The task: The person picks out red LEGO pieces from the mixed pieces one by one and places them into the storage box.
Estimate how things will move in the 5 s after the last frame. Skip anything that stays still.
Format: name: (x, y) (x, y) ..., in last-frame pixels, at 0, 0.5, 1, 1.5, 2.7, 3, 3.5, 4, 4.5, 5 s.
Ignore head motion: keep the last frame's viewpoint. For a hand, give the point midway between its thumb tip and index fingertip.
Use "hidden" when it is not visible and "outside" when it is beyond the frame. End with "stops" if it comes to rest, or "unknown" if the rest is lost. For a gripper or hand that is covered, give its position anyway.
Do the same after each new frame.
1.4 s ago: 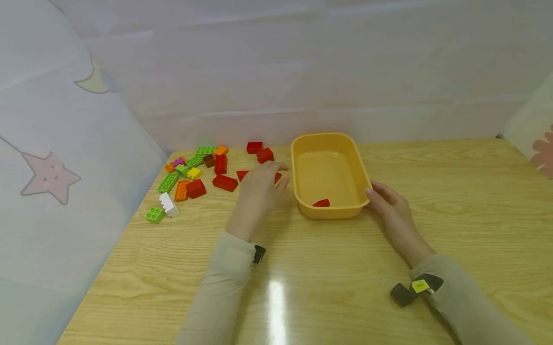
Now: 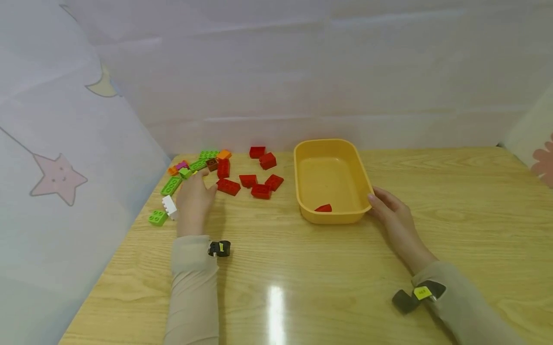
red LEGO brick: hidden (204, 191) (205, 194) (206, 195) (219, 177) (225, 175) (233, 174) (256, 173) (281, 174) (310, 182)

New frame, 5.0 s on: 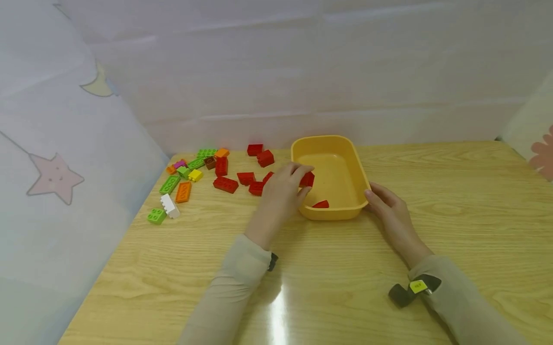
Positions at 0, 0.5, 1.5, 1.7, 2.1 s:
red LEGO brick: (307, 179) (317, 190) (314, 196) stops
left hand: (317, 179) (329, 192) (324, 193) (318, 183) (281, 166)

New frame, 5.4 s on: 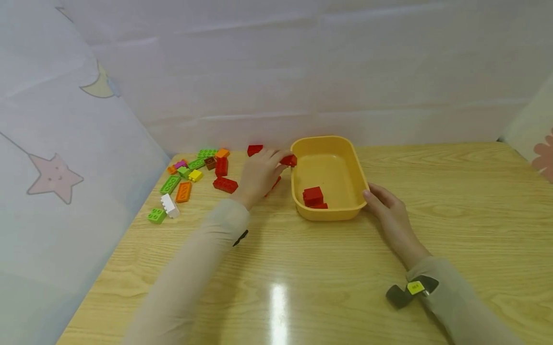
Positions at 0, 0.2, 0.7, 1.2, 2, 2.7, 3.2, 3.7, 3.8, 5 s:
red LEGO brick: (289, 160) (298, 163) (308, 168) (307, 170) (307, 185) stops
left hand: (294, 159) (305, 162) (316, 168) (315, 170) (312, 168) (279, 166) (268, 182) (270, 190) stops

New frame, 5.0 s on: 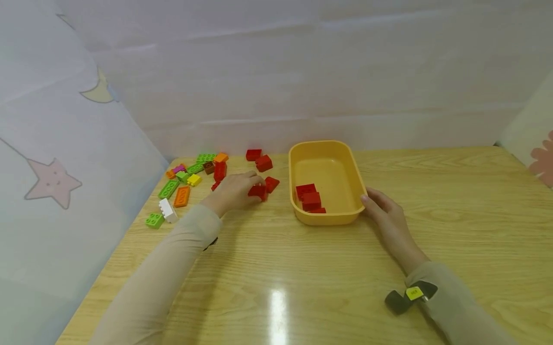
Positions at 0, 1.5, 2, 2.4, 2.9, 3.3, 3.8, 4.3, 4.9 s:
red LEGO brick: (257, 192) (279, 170) (291, 164) (304, 166) (308, 170) (309, 172) (306, 175) (308, 180) (308, 180)
left hand: (268, 194) (287, 169) (301, 165) (313, 168) (318, 171) (317, 171) (314, 174) (313, 174) (313, 165)

